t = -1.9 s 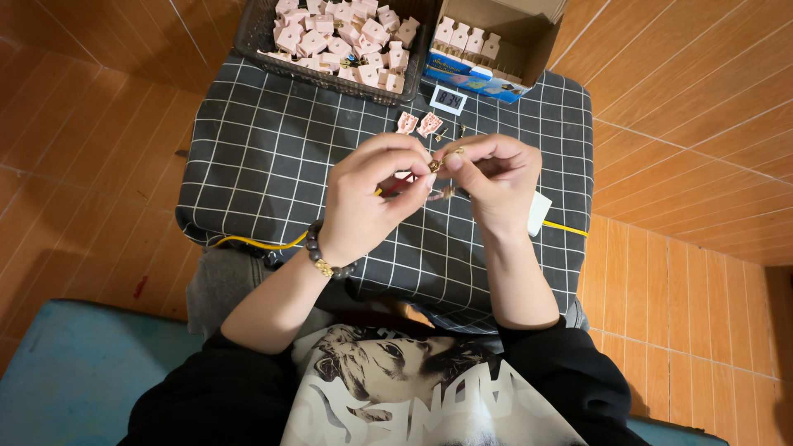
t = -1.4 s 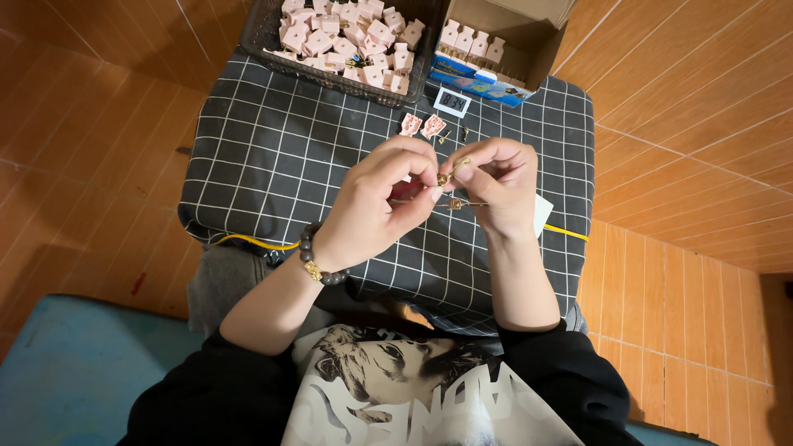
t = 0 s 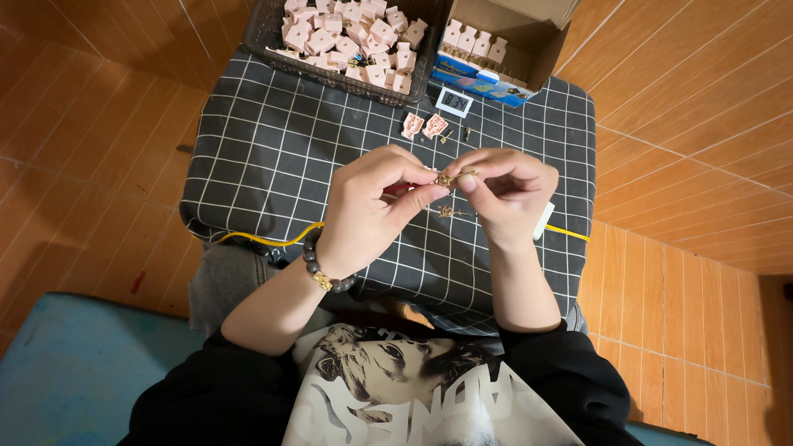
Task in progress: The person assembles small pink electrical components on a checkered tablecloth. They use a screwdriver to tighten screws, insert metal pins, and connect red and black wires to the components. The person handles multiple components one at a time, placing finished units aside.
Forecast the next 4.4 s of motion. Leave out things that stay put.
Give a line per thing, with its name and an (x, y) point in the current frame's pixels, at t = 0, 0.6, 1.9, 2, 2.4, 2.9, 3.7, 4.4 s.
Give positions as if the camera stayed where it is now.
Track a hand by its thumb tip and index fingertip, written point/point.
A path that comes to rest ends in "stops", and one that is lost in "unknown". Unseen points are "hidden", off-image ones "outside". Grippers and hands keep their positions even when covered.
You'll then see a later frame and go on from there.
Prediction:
yellow cable with red and white wires ending in brass pins: (394, 190) (396, 186) (396, 204) (397, 205) (391, 226) (387, 221) (392, 221) (395, 219)
left hand: (442, 180)/(436, 176) (440, 177)/(439, 173) (433, 156)/(432, 153) (433, 162)/(428, 154) (436, 185)/(437, 172) (434, 178)/(437, 171) (432, 176)/(427, 169) (432, 171)/(425, 168)
right hand: (456, 175)/(469, 176) (462, 167)/(473, 172) (438, 185)/(435, 177) (438, 186)/(437, 181) (425, 201)/(424, 203) (441, 172)/(446, 165) (423, 194)/(426, 174) (447, 180)/(429, 171)

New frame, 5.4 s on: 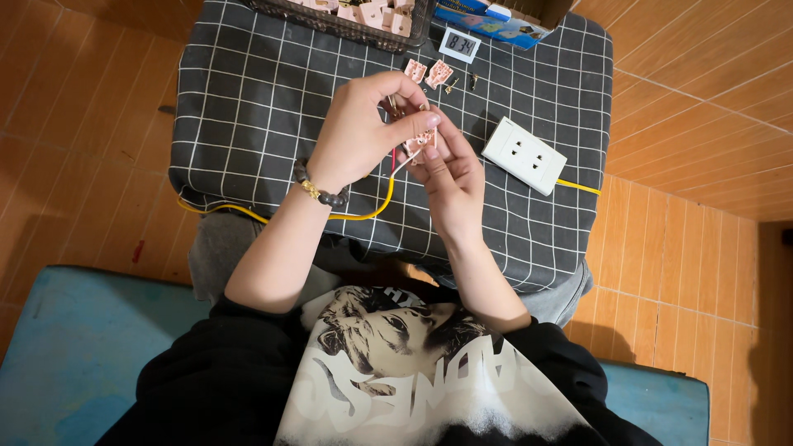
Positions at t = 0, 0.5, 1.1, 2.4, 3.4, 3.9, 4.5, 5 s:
yellow cable with red and white wires ending in brass pins: (392, 180) (389, 184) (389, 181) (436, 157) (431, 189) (436, 197) (434, 212) (434, 213)
pink plug housing base half: (420, 145) (422, 143) (432, 132) (476, 96) (440, 123) (440, 139) (433, 154) (433, 157)
left hand: (438, 119)/(428, 111) (438, 119)/(419, 124) (440, 110)/(424, 122) (446, 141)/(448, 143) (427, 105)/(430, 87) (429, 111)/(429, 112) (422, 125)/(427, 135) (421, 125)/(426, 133)
right hand: (429, 149)/(434, 110) (429, 148)/(435, 112) (428, 145)/(440, 108) (480, 94)/(480, 74) (446, 123)/(442, 104) (444, 134)/(433, 115) (438, 147)/(429, 125) (435, 152)/(429, 130)

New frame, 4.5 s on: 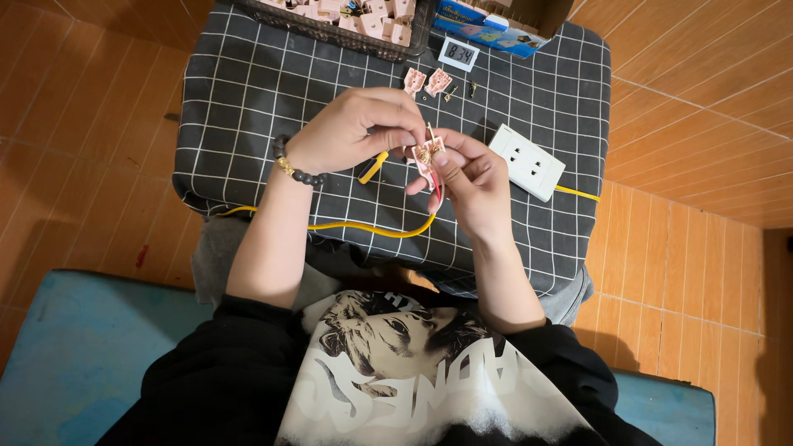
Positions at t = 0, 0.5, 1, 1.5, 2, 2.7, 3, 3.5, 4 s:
yellow cable with red and white wires ending in brass pins: (432, 217) (433, 218) (435, 207) (443, 200) (446, 198) (447, 203) stops
pink plug housing base half: (429, 160) (429, 162) (442, 155) (454, 154) (459, 155) stops
pink plug housing cover half: (414, 151) (414, 151) (414, 151) (414, 151) (414, 151) (420, 149) (457, 120) (437, 110) (428, 137)
left hand: (420, 132)/(425, 141) (419, 132)/(425, 140) (442, 146)/(439, 101) (452, 130)/(459, 126) (441, 107)/(443, 82) (413, 165)/(413, 147) (436, 141)/(443, 106) (422, 102)/(429, 104) (461, 160)/(459, 142)
right hand: (437, 153)/(428, 131) (433, 158)/(428, 137) (446, 153)/(442, 132) (464, 150)/(469, 143) (466, 152)/(458, 138) (471, 160)/(464, 144) (475, 160)/(468, 143) (475, 159)/(467, 141) (471, 158)/(473, 133)

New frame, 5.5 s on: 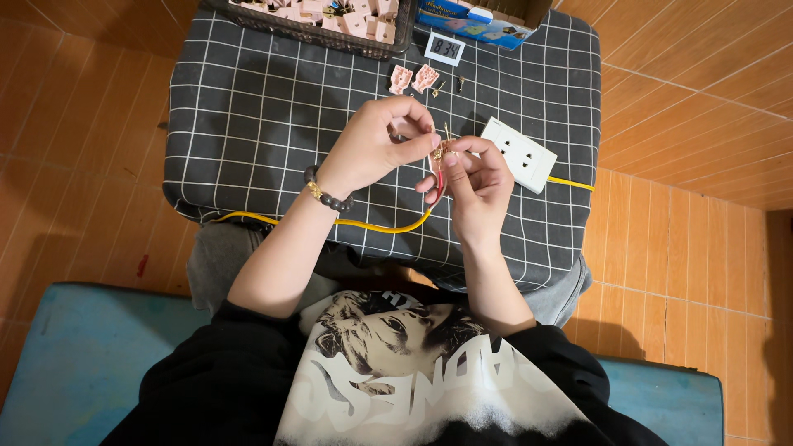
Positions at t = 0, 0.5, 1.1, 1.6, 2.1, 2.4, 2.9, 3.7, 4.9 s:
pink plug housing base half: (441, 160) (450, 157) (452, 158) (453, 165) (455, 156) (458, 156) (457, 164) (458, 162) (448, 151)
pink plug housing cover half: (399, 129) (404, 120) (409, 109) (408, 111) (414, 101) (437, 143) (456, 154) (461, 153) (415, 122)
left hand: (437, 141)/(432, 134) (447, 140)/(438, 122) (445, 139)/(461, 131) (446, 144)/(465, 128) (411, 113)/(433, 71) (438, 140)/(444, 122) (452, 158)/(467, 139) (454, 156)/(471, 147) (442, 141)/(444, 115)
right hand: (450, 154)/(454, 146) (458, 154)/(464, 143) (458, 157)/(463, 149) (451, 164)/(459, 157) (456, 153)/(464, 147) (453, 155)/(480, 131) (447, 157)/(476, 126) (454, 157)/(474, 123) (457, 152)/(455, 124)

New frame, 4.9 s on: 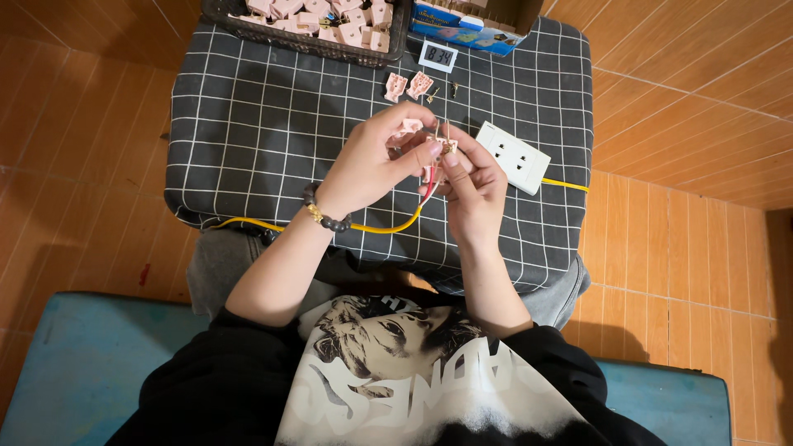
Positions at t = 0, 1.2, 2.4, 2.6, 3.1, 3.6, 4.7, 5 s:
yellow cable with red and white wires ending in brass pins: (420, 207) (419, 211) (416, 216) (416, 216) (418, 221) (417, 228) (419, 227) (420, 221)
pink plug housing base half: (441, 155) (430, 161) (423, 164) (423, 163) (420, 170) (412, 179) (422, 176) (423, 170)
pink plug housing cover half: (408, 128) hidden (390, 128) (390, 125) (390, 133) (382, 161) (394, 173) (396, 161)
left hand: (435, 145)/(436, 121) (438, 151)/(450, 144) (426, 130)/(429, 118) (429, 129)/(429, 121) (416, 142)/(420, 137) (385, 153)/(404, 161) (402, 169)/(411, 172) (421, 160)/(426, 159)
right hand: (450, 156)/(448, 129) (450, 157)/(442, 138) (417, 167)/(438, 139) (417, 168)/(439, 140) (416, 175)/(433, 147) (405, 191)/(412, 153) (411, 182)/(424, 155) (413, 179)/(428, 153)

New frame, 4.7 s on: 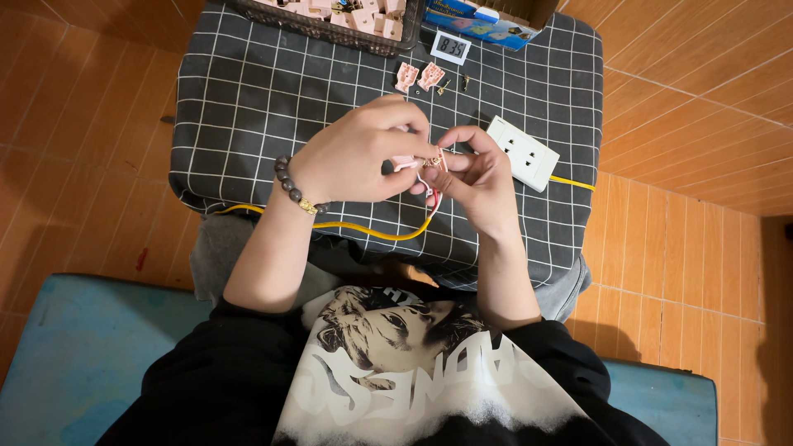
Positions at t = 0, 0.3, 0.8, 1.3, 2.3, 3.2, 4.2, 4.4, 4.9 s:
pink plug housing base half: (434, 167) (435, 162) (435, 164) (436, 163) (436, 161) (425, 167) (441, 157) (438, 160) (443, 147)
pink plug housing cover half: (406, 164) (409, 151) (405, 136) (405, 135) (397, 126) (403, 135) (419, 117) (415, 111) (383, 103)
left hand: (415, 160)/(424, 163) (434, 151)/(439, 151) (439, 146)/(432, 120) (435, 147)/(429, 140) (443, 133)/(439, 134) (434, 144)/(427, 143) (455, 129)/(413, 104) (448, 125)/(419, 106) (405, 95)/(419, 89)
right hand: (422, 173)/(436, 146) (425, 170)/(441, 144) (427, 169)/(445, 143) (429, 169)/(447, 144) (428, 168)/(446, 142) (418, 179)/(436, 143) (433, 158)/(457, 152) (432, 158)/(446, 156) (441, 154)/(451, 141)

